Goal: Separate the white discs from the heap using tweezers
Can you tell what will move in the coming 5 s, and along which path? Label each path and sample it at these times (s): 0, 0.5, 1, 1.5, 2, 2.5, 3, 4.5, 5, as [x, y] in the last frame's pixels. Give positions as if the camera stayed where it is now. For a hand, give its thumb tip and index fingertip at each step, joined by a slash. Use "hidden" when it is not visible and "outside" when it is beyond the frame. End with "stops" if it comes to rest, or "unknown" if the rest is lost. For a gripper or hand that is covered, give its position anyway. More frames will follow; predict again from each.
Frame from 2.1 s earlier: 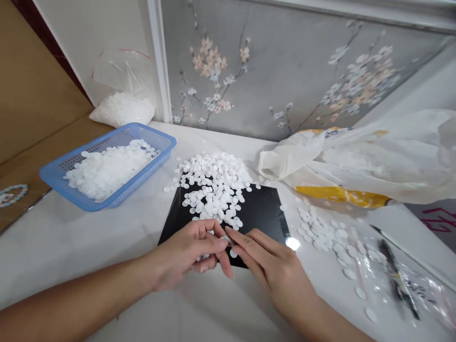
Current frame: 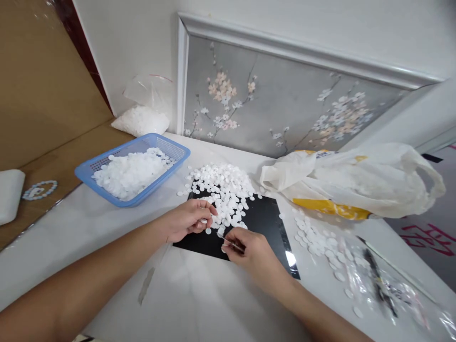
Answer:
metal tweezers: [233, 244] [231, 231] [248, 234] [252, 239] [254, 240] [253, 235] [260, 232] [260, 233] [258, 238]
left hand: [214, 217]/[215, 214] [209, 192]/[196, 208] [224, 228]/[223, 235] [232, 240]/[233, 242] [227, 232]/[227, 239] [229, 228]/[226, 234] [226, 229]/[224, 235] [225, 230]/[219, 238] [252, 251]/[243, 245]
right hand: [227, 243]/[229, 250] [221, 229]/[221, 232] [241, 232]/[242, 239] [246, 238]/[243, 243] [249, 242]/[253, 248] [253, 238]/[255, 243] [258, 231]/[257, 234] [257, 241]/[258, 240] [245, 244]/[249, 245]

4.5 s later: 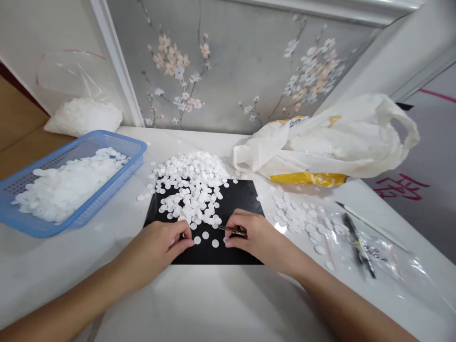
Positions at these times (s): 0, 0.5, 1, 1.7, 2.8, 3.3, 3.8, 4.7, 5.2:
metal tweezers: [233, 231] [226, 241] [215, 239] [209, 243] [206, 247] [229, 217] [220, 238] [211, 231] [182, 228]
small white disc: [215, 243] [210, 240] [203, 237] [202, 239] [201, 244] [195, 240] hidden hidden hidden
left hand: [191, 239]/[186, 248] [217, 262]/[210, 254] [204, 236]/[206, 237] [202, 238]/[199, 242] [201, 243]/[196, 250] [198, 231]/[190, 247] [200, 230]/[186, 248] [176, 210]/[180, 229] [90, 162]/[81, 190]
right hand: [230, 240]/[230, 240] [211, 252]/[217, 252] [218, 237]/[205, 217] [215, 250]/[200, 228] [213, 255]/[199, 234] [227, 222]/[221, 213] [213, 243]/[215, 245] [203, 235]/[206, 240] [176, 231]/[167, 224]

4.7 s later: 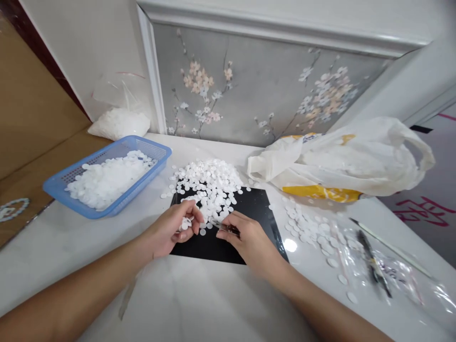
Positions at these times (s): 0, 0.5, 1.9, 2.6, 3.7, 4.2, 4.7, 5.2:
metal tweezers: [227, 228] [201, 222] [249, 237] [254, 236] [251, 234] [250, 237] [246, 251] [234, 235]
small white disc: hidden hidden hidden hidden hidden hidden [227, 249] [222, 234]
left hand: [198, 205]/[201, 222] [139, 157]/[129, 178] [216, 234]/[221, 233] [214, 237]/[219, 235] [217, 241]/[216, 249] [209, 217]/[214, 222] [234, 256]/[233, 247] [227, 235]/[226, 234]
right hand: [219, 231]/[222, 236] [196, 224]/[189, 217] [241, 240]/[243, 242] [246, 238]/[246, 241] [246, 232]/[247, 238] [242, 241]/[238, 242] [231, 248]/[233, 243] [239, 240]/[224, 223]

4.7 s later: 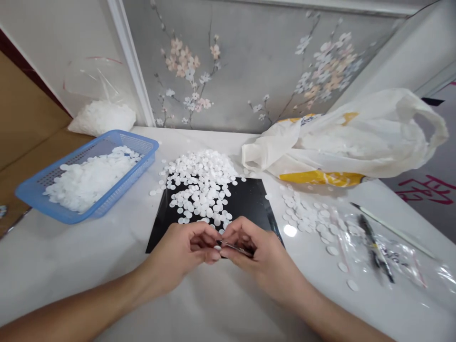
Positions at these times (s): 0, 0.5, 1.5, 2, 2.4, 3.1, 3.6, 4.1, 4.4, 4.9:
metal tweezers: [237, 249] [223, 234] [218, 238] [246, 220] [235, 236] [237, 241] [234, 243] [244, 247] [248, 238] [232, 244]
small white disc: [217, 248] [210, 233] [211, 237] [202, 220] hidden hidden hidden hidden hidden hidden
left hand: [224, 255]/[224, 246] [216, 234]/[216, 233] [217, 238]/[218, 239] [205, 216]/[204, 226] [205, 223]/[205, 229] [207, 246]/[210, 249] [206, 242]/[213, 238] [204, 221]/[205, 234] [205, 218]/[204, 238] [202, 216]/[202, 230]
right hand: [221, 247]/[223, 242] [229, 239]/[213, 221] [229, 243]/[212, 228] [238, 220]/[233, 212] [224, 233]/[220, 235] [229, 244]/[229, 247] [230, 247]/[232, 249] [238, 253]/[241, 262] [240, 241]/[239, 249] [230, 251]/[228, 251]

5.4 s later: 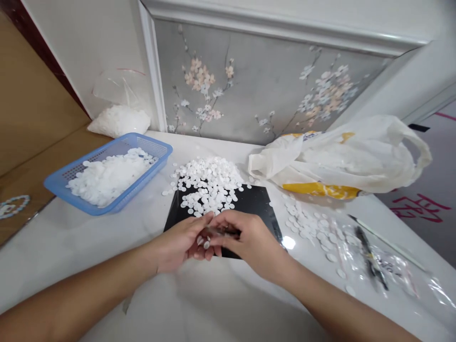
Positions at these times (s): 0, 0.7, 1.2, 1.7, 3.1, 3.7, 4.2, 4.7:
metal tweezers: [224, 231] [240, 240] [250, 227] [243, 227] [229, 232] [237, 236] [230, 232] [230, 234]
small white disc: hidden hidden [232, 232] [221, 229] stops
left hand: [218, 212]/[218, 240] [216, 239]/[215, 244] [223, 235]/[225, 232] [224, 227]/[218, 233] [226, 227]/[223, 232] [226, 229]/[224, 236] [226, 229]/[227, 234] [226, 230]/[229, 236]
right hand: [215, 234]/[216, 235] [234, 244]/[236, 245] [232, 230]/[239, 232] [234, 228]/[233, 224] [235, 236]/[225, 226] [239, 235]/[227, 228] [236, 236]/[222, 224] [237, 238]/[223, 227]

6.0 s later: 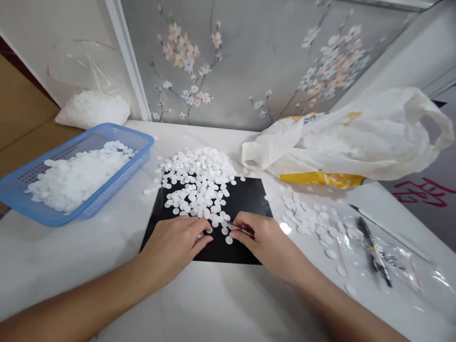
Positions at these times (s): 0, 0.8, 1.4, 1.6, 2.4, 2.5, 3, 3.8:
metal tweezers: [241, 229] [243, 223] [246, 217] [242, 222] [216, 239] [220, 238] [232, 229] [217, 240]
left hand: [206, 234]/[206, 234] [204, 223]/[210, 227] [210, 242]/[204, 248] [197, 226]/[196, 223] [187, 223]/[184, 228] [189, 236]/[189, 239] [195, 234]/[196, 241] [182, 243]/[176, 248]
right hand: [233, 229]/[238, 236] [232, 233]/[235, 237] [236, 225]/[241, 229] [232, 227]/[233, 227] [208, 238]/[206, 244] [210, 241]/[215, 249] [222, 228]/[223, 236] [208, 241]/[206, 249]

